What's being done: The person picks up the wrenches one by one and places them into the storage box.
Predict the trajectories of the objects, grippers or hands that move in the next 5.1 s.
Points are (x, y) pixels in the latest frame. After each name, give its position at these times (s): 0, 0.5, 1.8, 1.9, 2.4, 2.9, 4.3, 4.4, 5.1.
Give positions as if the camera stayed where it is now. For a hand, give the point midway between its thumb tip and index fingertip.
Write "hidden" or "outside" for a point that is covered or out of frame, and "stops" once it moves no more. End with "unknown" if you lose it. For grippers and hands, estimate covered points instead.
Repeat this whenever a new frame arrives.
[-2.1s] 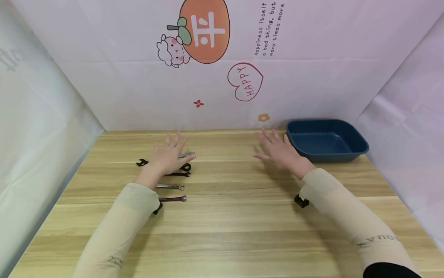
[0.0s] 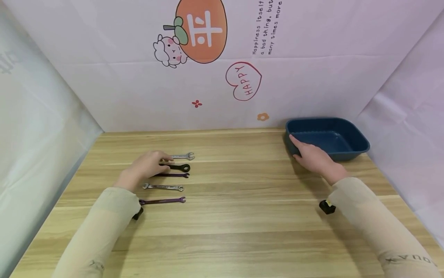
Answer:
blue plastic storage box: (327, 139) (325, 140) (318, 142) (318, 142) (312, 143) (307, 144) (292, 147) (290, 147) (281, 148)
right hand: (296, 146) (296, 147) (289, 151) (288, 151) (283, 153) (277, 155) (260, 157) (258, 158) (250, 160)

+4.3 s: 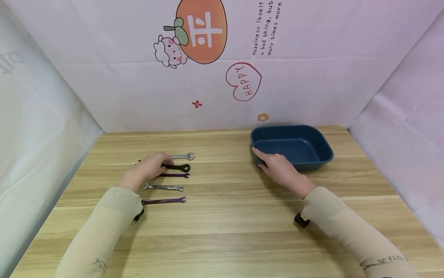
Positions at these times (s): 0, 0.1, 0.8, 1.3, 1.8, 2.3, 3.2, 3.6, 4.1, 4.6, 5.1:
blue plastic storage box: (291, 147) (290, 147) (281, 149) (276, 151) (271, 152) (269, 153) (262, 157) (259, 158) (255, 161) (251, 163) (248, 164)
right hand: (260, 157) (258, 158) (250, 160) (243, 162) (237, 163) (234, 164) (226, 169) (223, 171) (218, 173) (214, 176) (211, 178)

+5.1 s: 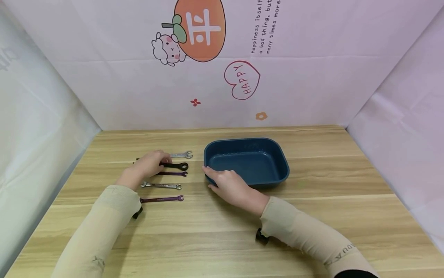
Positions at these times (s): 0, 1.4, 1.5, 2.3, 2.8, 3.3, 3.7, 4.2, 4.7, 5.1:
black combination wrench: (161, 164) (162, 166) (162, 166) (161, 161) (161, 160) (170, 160) (174, 160) (181, 160) (190, 160) (200, 160)
left hand: (172, 165) (170, 168) (169, 168) (169, 162) (169, 160) (180, 160) (184, 161) (190, 160) (199, 160) (209, 161)
right hand: (209, 176) (214, 180) (216, 180) (252, 170) (270, 164) (279, 162) stops

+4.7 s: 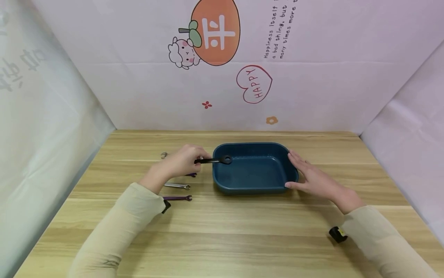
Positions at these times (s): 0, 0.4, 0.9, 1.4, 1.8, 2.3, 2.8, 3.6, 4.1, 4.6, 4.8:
black combination wrench: (201, 161) (210, 161) (222, 158) (235, 162) (240, 165) (249, 167) (253, 168) (255, 172) (252, 176) stops
left hand: (210, 162) (219, 162) (230, 159) (242, 163) (248, 166) (256, 168) (262, 169) (263, 173) (262, 177) (261, 181) (260, 182)

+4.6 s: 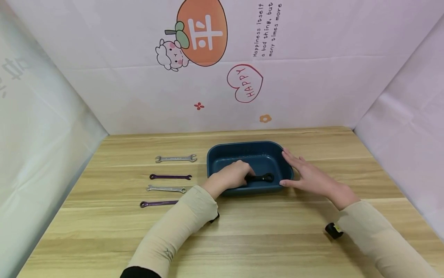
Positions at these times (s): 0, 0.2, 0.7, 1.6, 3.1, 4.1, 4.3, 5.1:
left hand: (256, 181) (255, 181) (255, 181) (255, 179) (253, 164) (217, 153) (209, 152) (190, 152)

